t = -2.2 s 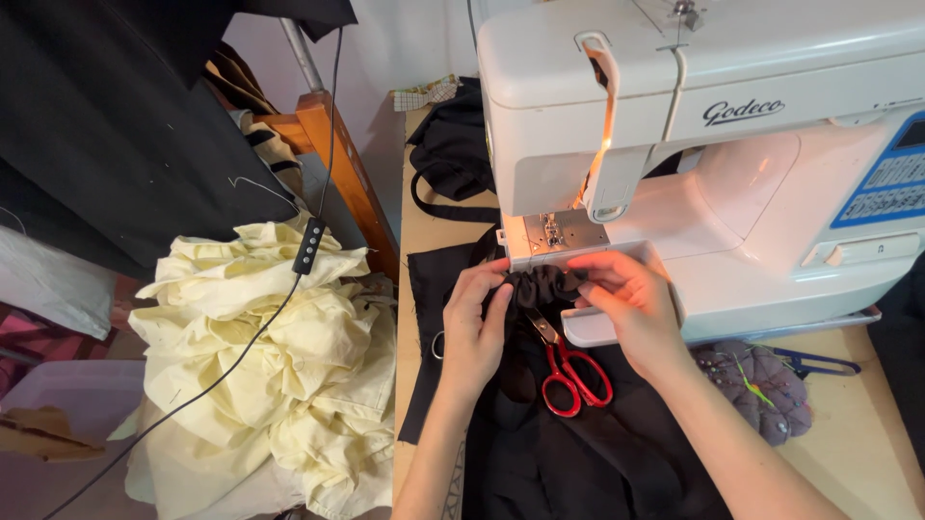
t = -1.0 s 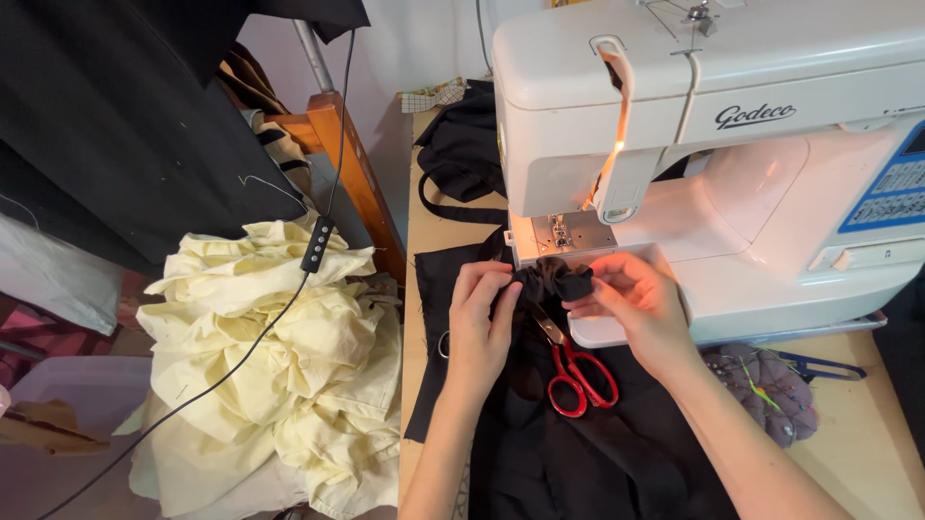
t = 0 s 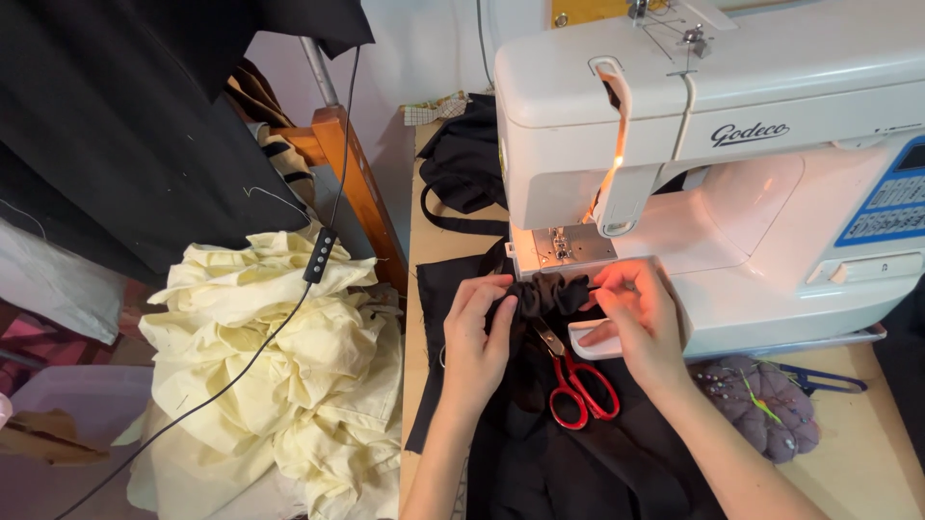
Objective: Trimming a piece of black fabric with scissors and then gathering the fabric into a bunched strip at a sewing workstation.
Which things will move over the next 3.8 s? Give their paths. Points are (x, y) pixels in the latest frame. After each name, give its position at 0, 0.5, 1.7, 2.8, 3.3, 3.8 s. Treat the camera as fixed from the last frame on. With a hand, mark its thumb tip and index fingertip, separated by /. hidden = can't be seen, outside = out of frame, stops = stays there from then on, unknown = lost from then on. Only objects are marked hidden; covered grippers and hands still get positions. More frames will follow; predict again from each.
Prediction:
right hand: (607, 288)/(612, 292) (601, 290)/(594, 299) (581, 304)/(589, 284) (585, 309)/(594, 292) (568, 314)/(573, 302) (587, 304)/(596, 291)

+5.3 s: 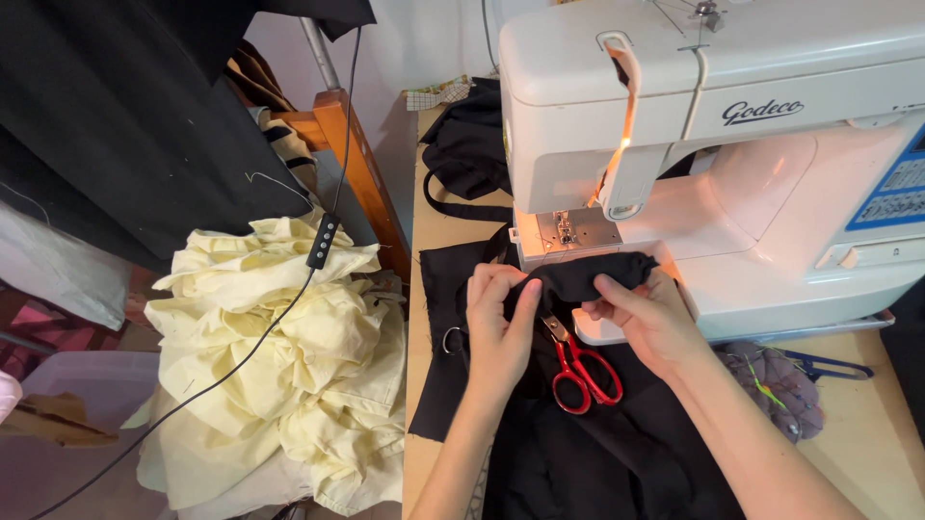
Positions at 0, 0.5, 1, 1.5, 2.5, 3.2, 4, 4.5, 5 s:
gathered black fabric strip: (578, 277) (587, 283) (582, 302) (583, 295) (592, 280) (580, 295) (581, 288) (584, 291) (591, 282)
left hand: (534, 282)/(534, 291) (547, 284)/(547, 306) (572, 306)/(541, 293) (561, 298)/(553, 295) (540, 287)/(545, 276) (568, 309)/(534, 299) (558, 299)/(539, 307) (558, 297)/(548, 291) (548, 289)/(544, 296)
right hand: (599, 280)/(595, 282) (591, 271)/(578, 288) (576, 307)/(589, 311) (575, 295)/(593, 309) (599, 275)/(614, 281) (583, 299)/(588, 299) (595, 285)/(586, 280) (573, 284)/(590, 314) (601, 280)/(609, 287)

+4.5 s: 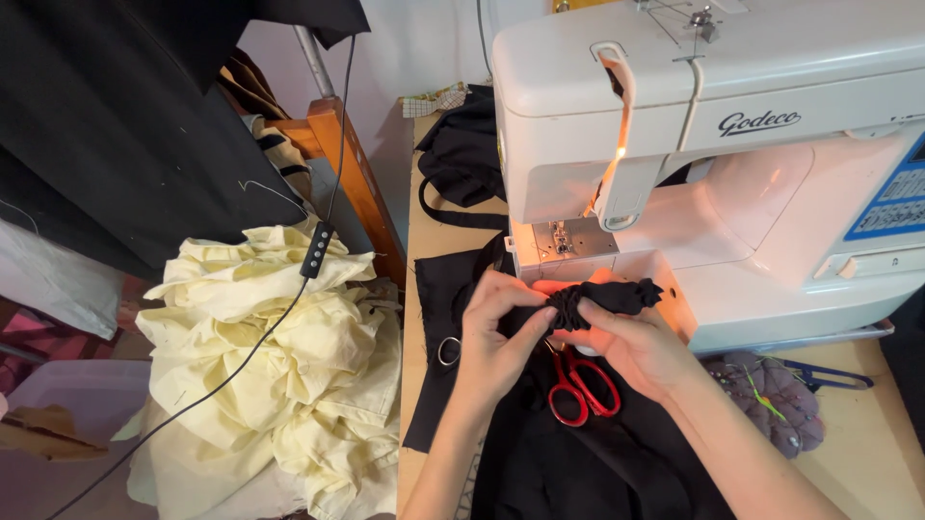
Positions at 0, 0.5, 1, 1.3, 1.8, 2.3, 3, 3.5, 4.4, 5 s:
gathered black fabric strip: (581, 302) (588, 293) (578, 302) (577, 301) (557, 290) (596, 285) (583, 292) (594, 300) (596, 292) (612, 288)
left hand: (555, 308)/(545, 303) (545, 301)/(540, 307) (546, 305)/(539, 303) (541, 304)/(527, 298) (501, 284)/(508, 285) (519, 288)/(513, 291) (508, 287)/(511, 292) (527, 298)/(521, 297) (522, 293)/(511, 291) (550, 306)/(540, 315)
right hand: (570, 295)/(587, 326) (598, 290)/(606, 298) (568, 293)/(563, 299) (566, 305)/(576, 276) (586, 300)/(590, 283) (573, 307)/(581, 253) (583, 292)/(604, 299) (560, 322)/(564, 271) (582, 292)/(592, 273) (597, 294)/(588, 318)

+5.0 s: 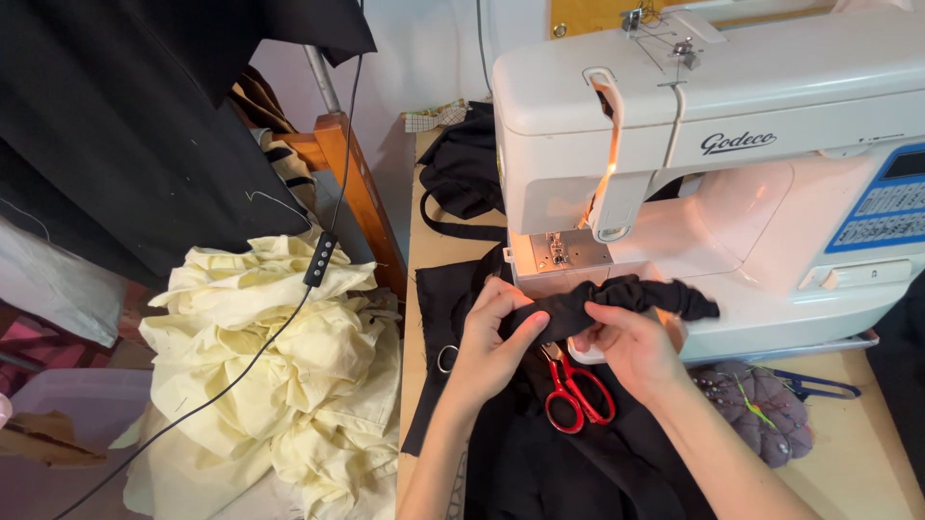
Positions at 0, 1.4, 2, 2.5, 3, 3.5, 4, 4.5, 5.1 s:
gathered black fabric strip: (607, 298) (621, 305) (617, 317) (633, 302) (633, 298) (631, 297) (624, 296) (615, 310) (619, 301)
left hand: (547, 314)/(537, 323) (537, 308)/(544, 311) (557, 314)/(590, 281) (506, 284)/(518, 294) (565, 307)/(562, 270) (537, 297)/(530, 343) (553, 308)/(550, 317) (565, 330)/(527, 310) (546, 310)/(544, 311)
right hand: (593, 304)/(584, 327) (595, 319)/(589, 298) (579, 365)/(588, 333) (616, 314)/(639, 323) (608, 307)/(620, 321) (607, 307)/(607, 313) (604, 297)/(599, 304) (587, 323)/(610, 337) (592, 302)/(605, 308)

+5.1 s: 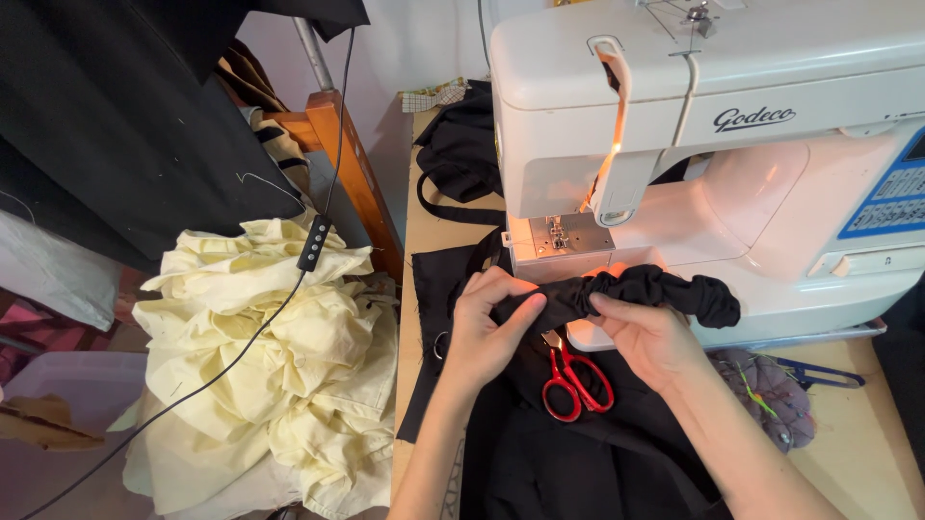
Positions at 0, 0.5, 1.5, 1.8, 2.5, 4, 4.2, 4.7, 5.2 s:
gathered black fabric strip: (619, 289) (612, 299) (617, 282) (614, 282) (621, 292) (618, 292) (617, 295) (593, 301) (608, 259)
left hand: (543, 297)/(541, 298) (558, 305)/(532, 284) (513, 275)/(488, 314) (521, 284)/(503, 281) (552, 307)/(540, 304) (544, 308)/(534, 307) (536, 297)/(532, 294) (508, 282)/(516, 277) (511, 274)/(511, 274)
right hand: (591, 290)/(604, 296) (568, 309)/(583, 315) (607, 281)/(607, 284) (606, 281)/(607, 284) (581, 299)/(608, 305) (585, 298)/(595, 308) (575, 293)/(571, 299) (569, 301)/(580, 294) (618, 282)/(643, 240)

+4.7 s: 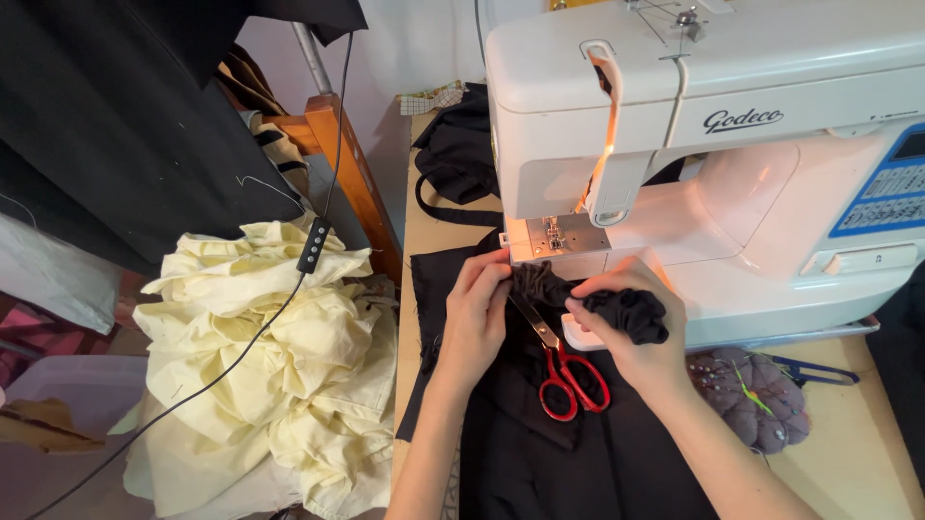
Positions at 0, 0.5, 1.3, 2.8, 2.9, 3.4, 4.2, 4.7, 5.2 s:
gathered black fabric strip: (590, 300) (604, 259) (587, 278) (619, 284) (621, 283) (614, 294) (624, 280) (621, 290) (628, 287)
left hand: (505, 282)/(514, 277) (509, 275)/(509, 274) (501, 269)/(507, 267) (562, 304)/(547, 307) (558, 305)/(546, 307) (552, 304)/(540, 297) (546, 293)/(536, 289) (550, 303)/(540, 294) (555, 299)/(524, 292)
right hand: (566, 301)/(576, 294) (614, 281)/(638, 240) (585, 287)/(603, 272) (601, 276)/(606, 280) (607, 274)/(612, 274) (571, 295)/(573, 294) (612, 284)/(617, 276) (572, 296)/(563, 294) (594, 287)/(592, 279)

